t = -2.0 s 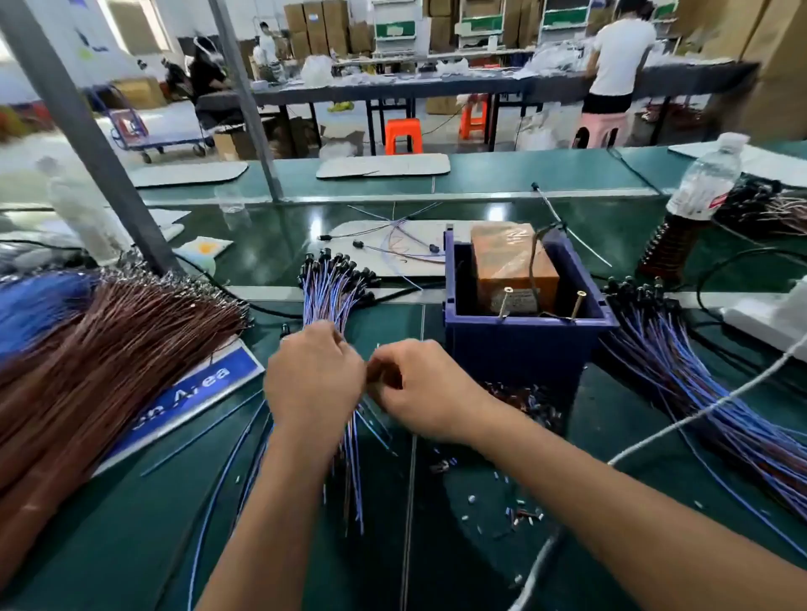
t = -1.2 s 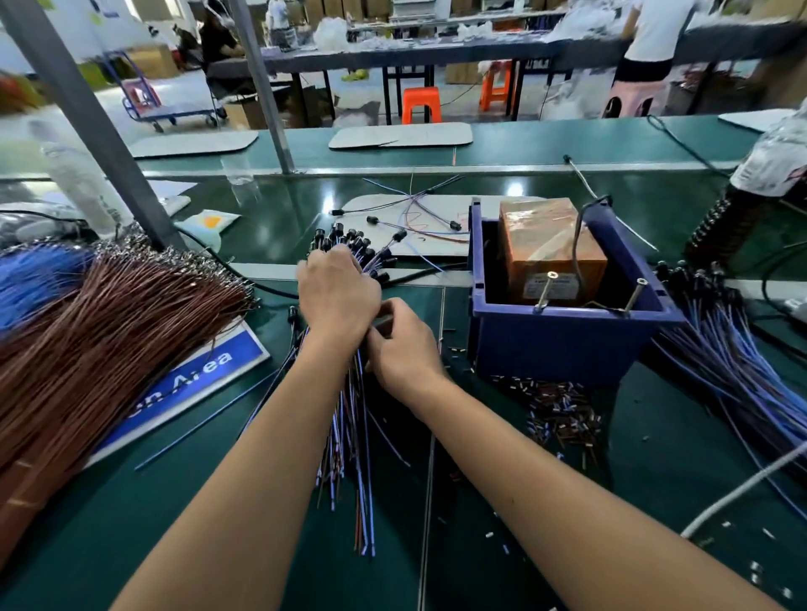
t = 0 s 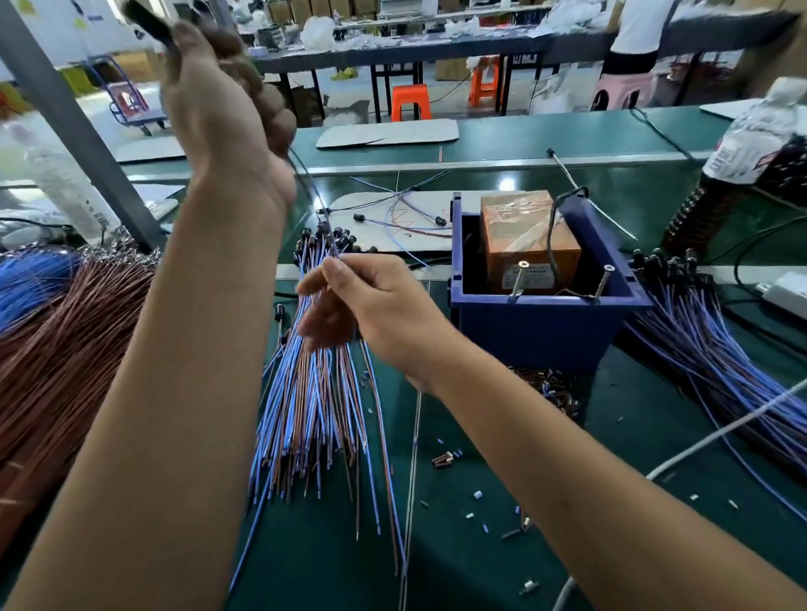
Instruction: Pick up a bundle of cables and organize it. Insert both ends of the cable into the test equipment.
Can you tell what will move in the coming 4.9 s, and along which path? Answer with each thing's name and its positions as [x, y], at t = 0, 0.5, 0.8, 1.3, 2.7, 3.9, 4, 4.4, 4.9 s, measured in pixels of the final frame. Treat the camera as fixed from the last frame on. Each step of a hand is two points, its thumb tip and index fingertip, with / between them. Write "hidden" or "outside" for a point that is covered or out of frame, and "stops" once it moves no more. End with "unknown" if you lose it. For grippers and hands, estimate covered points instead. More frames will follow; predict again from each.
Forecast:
blue and brown cable with small bulb: [309, 184] [542, 331] [547, 367] [524, 381] [492, 347] [523, 365] [523, 361] [515, 347] [518, 359]
right hand: [333, 260]/[313, 290] [550, 327]/[548, 363] [555, 357]/[560, 389] [563, 362]/[565, 376] [585, 346]/[587, 348] [549, 367]/[550, 377] [549, 363]/[552, 375] [545, 365]/[540, 362] [549, 355]/[541, 349]

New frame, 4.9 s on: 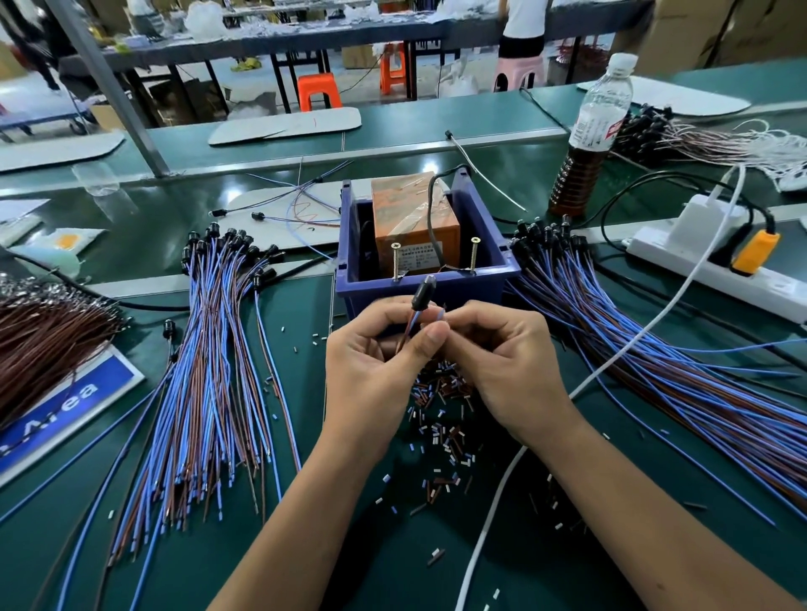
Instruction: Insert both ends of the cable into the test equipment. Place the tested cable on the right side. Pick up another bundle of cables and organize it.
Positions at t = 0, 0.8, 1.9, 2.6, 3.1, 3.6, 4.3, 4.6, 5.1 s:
blue and brown cable with small bulb: [403, 340] [396, 363] [412, 388] [451, 390] outside [673, 290] [637, 336] hidden hidden
left hand: [445, 330]/[436, 316] [362, 292]/[365, 299] [384, 278]/[395, 306] [387, 260]/[409, 273] [749, 332]/[775, 342] [630, 238]/[640, 233] [605, 267]/[575, 292] [548, 350]/[543, 379] [259, 315]/[237, 316]
right hand: [433, 332]/[426, 327] [490, 287]/[489, 285] [488, 268]/[478, 275] [525, 261]/[528, 250] outside [699, 294]/[693, 308] [644, 336]/[666, 330] [575, 257]/[576, 265] [280, 344]/[278, 348]

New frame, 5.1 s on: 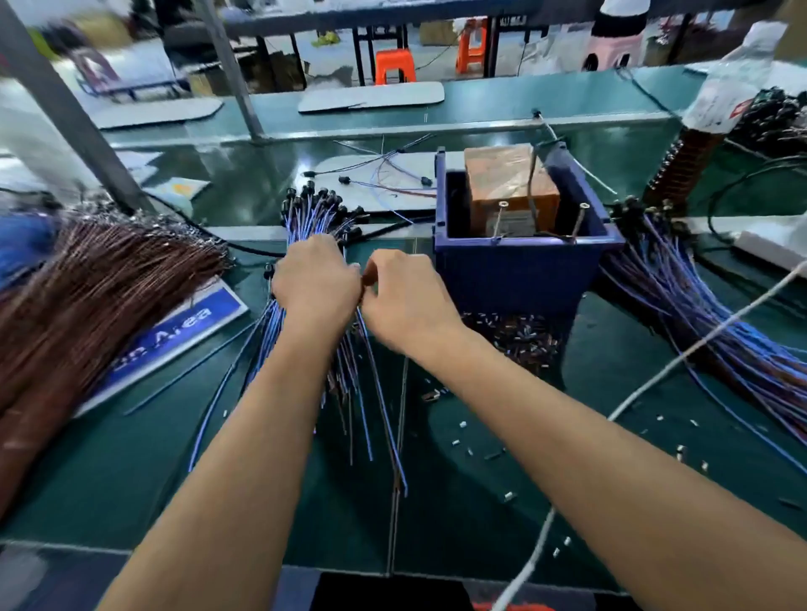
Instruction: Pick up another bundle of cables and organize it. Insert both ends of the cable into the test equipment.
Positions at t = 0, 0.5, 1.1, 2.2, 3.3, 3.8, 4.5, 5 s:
blue and brown cable with small bulb: hidden [339, 289] [348, 239] [411, 325] [409, 320] [469, 300] [490, 359] [497, 366]
left hand: [348, 266]/[328, 265] [339, 222]/[344, 247] [221, 147]/[244, 150] [509, 293]/[494, 309] [492, 288]/[484, 313] [493, 269]/[495, 293] [453, 250]/[466, 238] [464, 248]/[476, 240]
right hand: [371, 291]/[369, 293] [348, 276]/[355, 262] [478, 281]/[474, 306] [526, 296]/[527, 301] [525, 293]/[526, 296] [508, 294]/[507, 276] [600, 245]/[592, 239] [590, 235]/[580, 226]

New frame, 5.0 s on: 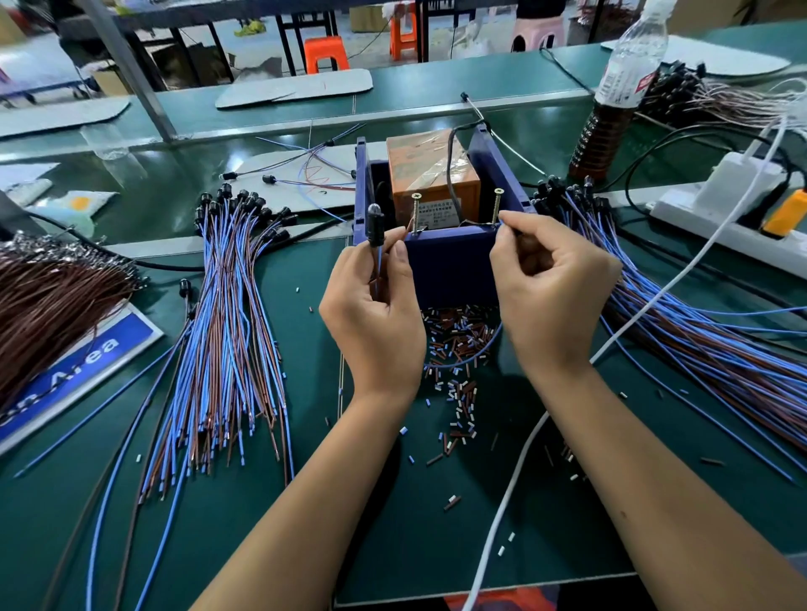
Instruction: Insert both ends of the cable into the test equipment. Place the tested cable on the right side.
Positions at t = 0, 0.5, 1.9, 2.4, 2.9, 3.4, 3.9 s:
blue and brown cable with small bulb: [435, 365] [435, 366] [745, 299] [692, 221] [669, 300] hidden hidden
left hand: [387, 246]/[399, 235] [389, 250]/[404, 238] [692, 259]/[707, 244] [623, 174]/[651, 160] [618, 225]/[580, 222] [577, 248]/[557, 232] [589, 284]/[607, 294]
right hand: [513, 221]/[503, 212] [512, 222]/[501, 217] outside [734, 250]/[721, 244] [693, 307]/[686, 295] [626, 300]/[632, 286] [654, 271]/[649, 270]

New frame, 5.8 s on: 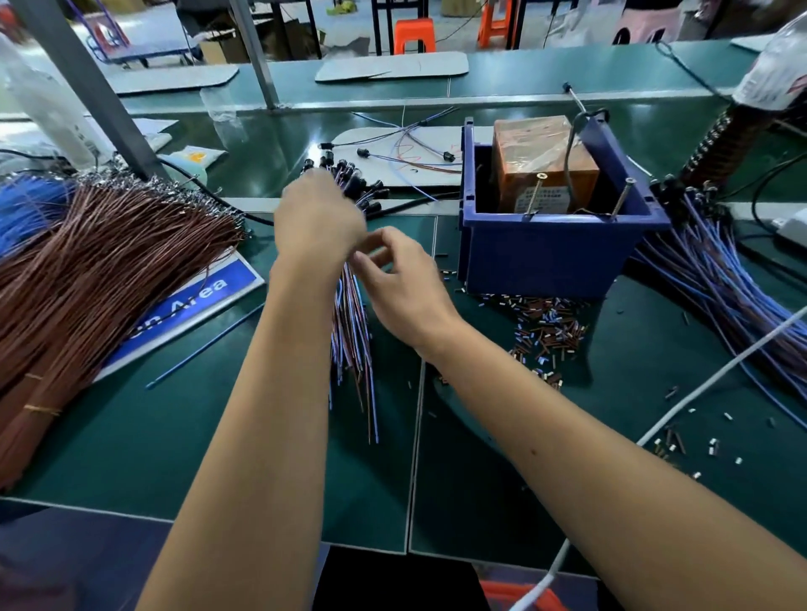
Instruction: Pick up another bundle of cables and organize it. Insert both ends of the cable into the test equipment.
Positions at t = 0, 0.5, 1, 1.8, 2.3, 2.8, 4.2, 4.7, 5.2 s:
blue and brown cable with small bulb: [351, 258] [392, 152] [523, 273] [539, 266] [541, 272] [521, 271] [532, 268] [529, 339] [533, 343]
right hand: [353, 252]/[357, 257] [441, 208]/[412, 232] [516, 281]/[524, 305] [574, 267]/[576, 271] [573, 270]/[578, 268] [576, 275]/[577, 280] [575, 259]/[564, 252] [664, 216]/[653, 224] [653, 211]/[637, 211]

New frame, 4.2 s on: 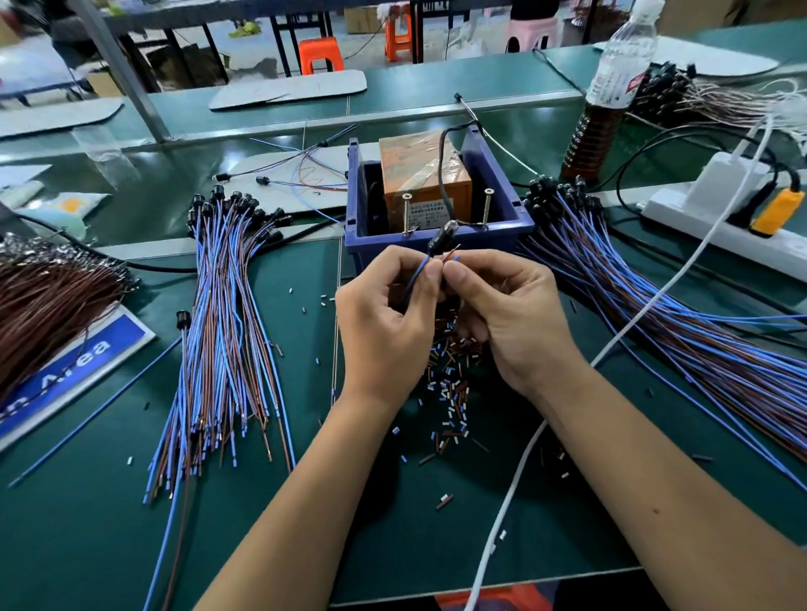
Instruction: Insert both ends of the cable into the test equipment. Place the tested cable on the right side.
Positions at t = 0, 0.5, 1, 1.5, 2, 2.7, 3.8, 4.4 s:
blue and brown cable with small bulb: [411, 287] [420, 357] [426, 359] [428, 356] [429, 360] [803, 334] [660, 290] [670, 319]
left hand: [430, 260]/[432, 279] [370, 243]/[377, 245] [383, 237]/[390, 237] [385, 239]/[394, 242] [384, 243]/[394, 246] [763, 283]/[796, 328] [594, 202]/[634, 216] [604, 209]/[567, 226]
right hand: [451, 271]/[441, 266] [524, 220]/[517, 229] [514, 216]/[503, 217] [507, 219]/[494, 217] [507, 221]/[495, 223] outside [680, 283]/[701, 321] [680, 323]/[718, 332]

